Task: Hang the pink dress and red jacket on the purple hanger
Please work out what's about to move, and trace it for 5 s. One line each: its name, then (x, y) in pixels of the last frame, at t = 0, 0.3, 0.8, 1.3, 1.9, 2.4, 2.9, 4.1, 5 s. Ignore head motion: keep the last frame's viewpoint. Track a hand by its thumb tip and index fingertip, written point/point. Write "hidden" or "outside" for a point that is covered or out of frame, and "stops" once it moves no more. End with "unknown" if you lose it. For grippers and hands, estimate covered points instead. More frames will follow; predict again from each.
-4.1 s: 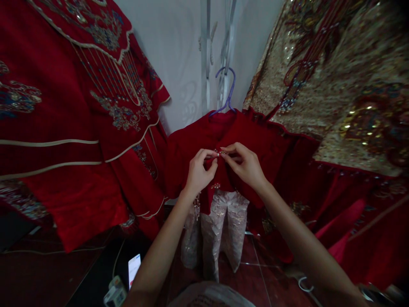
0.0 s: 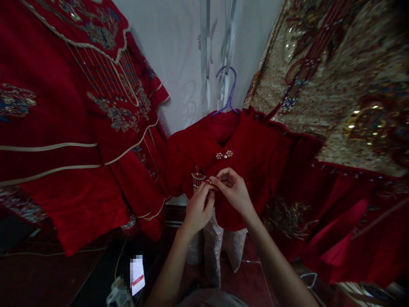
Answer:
left hand: (213, 194)/(218, 193) (197, 185)/(197, 176) (199, 180)/(196, 171) (201, 177)/(200, 172) (203, 177)/(202, 175) (207, 202)/(206, 194) (210, 196)/(208, 193) stops
right hand: (212, 178)/(217, 178) (211, 176)/(214, 177) (210, 175)/(210, 175) (208, 173)/(207, 173) (209, 173)/(209, 174) (215, 195)/(215, 186) (214, 190)/(216, 191) stops

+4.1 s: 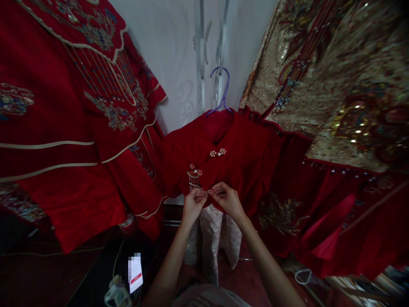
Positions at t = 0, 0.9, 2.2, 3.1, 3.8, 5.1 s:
red short jacket: (219, 162) (218, 161) (218, 161) (218, 164) (220, 165) (219, 133)
pink sleeveless dress: (211, 235) (211, 235) (211, 235) (211, 235) (211, 235) (209, 200)
left hand: (207, 196)/(205, 193) (206, 194)/(206, 191) (206, 195)/(203, 194) (196, 172)/(196, 170) (219, 159)/(220, 151) (162, 127)/(165, 123)
right hand: (212, 192)/(213, 191) (210, 190)/(210, 189) (210, 193)/(211, 193) (216, 205)/(220, 205) (227, 206)/(233, 206) (253, 142)/(267, 131)

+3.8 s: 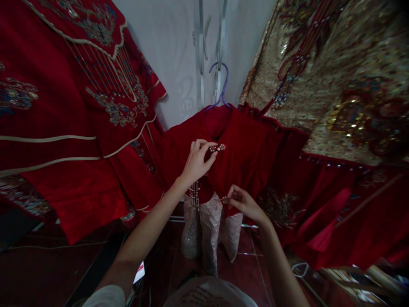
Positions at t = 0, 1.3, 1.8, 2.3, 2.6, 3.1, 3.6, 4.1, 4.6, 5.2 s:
red short jacket: (219, 159) (218, 128) (209, 136) (163, 159) (153, 176) (161, 175) (174, 173) (161, 180) (177, 201) (205, 194)
pink sleeveless dress: (210, 226) (207, 194) (212, 195) (210, 198) (212, 198) (214, 197) (217, 199) (210, 198) (225, 220) (252, 222)
left hand: (217, 153)/(218, 146) (162, 123)/(165, 118) (159, 129)/(160, 127) (159, 126)/(158, 126) (147, 135)/(144, 134) (177, 134)/(180, 133) (175, 132)/(178, 128) (158, 138)/(155, 138) (201, 164)/(209, 163) (215, 163)/(221, 162)
right hand: (225, 199)/(231, 199) (251, 137)/(265, 126) unknown

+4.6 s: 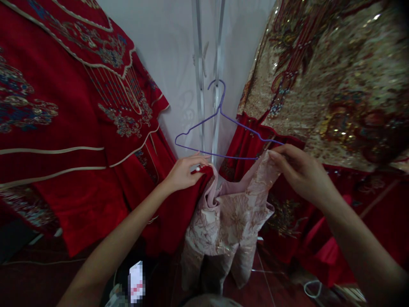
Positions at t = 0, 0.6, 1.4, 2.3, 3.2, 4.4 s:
red short jacket: (179, 209) (206, 202) (209, 216) (161, 189) (169, 182) (192, 133)
pink sleeveless dress: (227, 229) (254, 231) (253, 224) (214, 210) (226, 208) (222, 213)
left hand: (202, 172)/(210, 171) (216, 171)/(221, 170) (222, 169)/(225, 168) (162, 148)/(160, 149) (171, 142)/(170, 142) (185, 112)/(189, 112)
right hand: (269, 156)/(267, 159) (325, 150)/(322, 150) (267, 130)/(263, 133) (267, 130)/(266, 135) (269, 129)/(269, 134) (262, 122)/(266, 137)

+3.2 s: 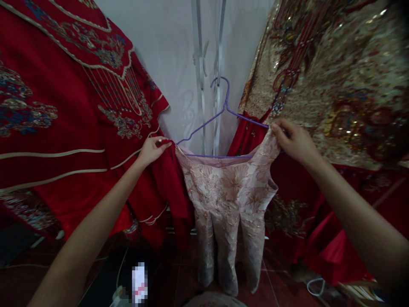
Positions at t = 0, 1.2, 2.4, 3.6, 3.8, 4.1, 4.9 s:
red short jacket: (171, 183) (194, 134) (195, 133) (210, 141) (210, 141) (212, 148) (214, 145)
pink sleeveless dress: (230, 209) (228, 215) (217, 195) (215, 200) stops
left hand: (172, 143)/(171, 143) (187, 112)/(191, 112) (189, 110)/(192, 112) (179, 109)/(177, 110) (173, 111)/(171, 112) (166, 119)/(163, 120) (177, 135)/(169, 134)
right hand: (272, 128)/(272, 133) (265, 121)/(269, 137) (216, 141)/(214, 148) (235, 139)/(238, 136) (236, 135)/(241, 138) unknown

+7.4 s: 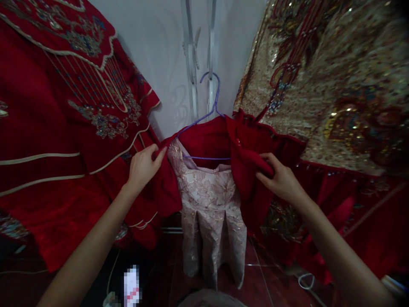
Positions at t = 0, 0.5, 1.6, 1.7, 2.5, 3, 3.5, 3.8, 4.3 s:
red short jacket: (227, 149) (211, 166) (211, 167) (211, 167) (212, 172) stops
left hand: (166, 151)/(160, 156) (212, 163)/(214, 153) (213, 162)/(206, 156) (213, 163)/(206, 160) (213, 166)/(215, 163) (214, 166)/(215, 167) (214, 170)/(219, 162) (213, 176)/(216, 167) (190, 185)/(186, 180)
right hand: (258, 173)/(256, 158) (226, 176)/(220, 158) (219, 162)/(218, 155) (218, 162)/(217, 156) (218, 160)/(216, 158) (217, 162)/(215, 155) (222, 182)/(230, 156) (235, 193)/(237, 188) (207, 202)/(206, 190)

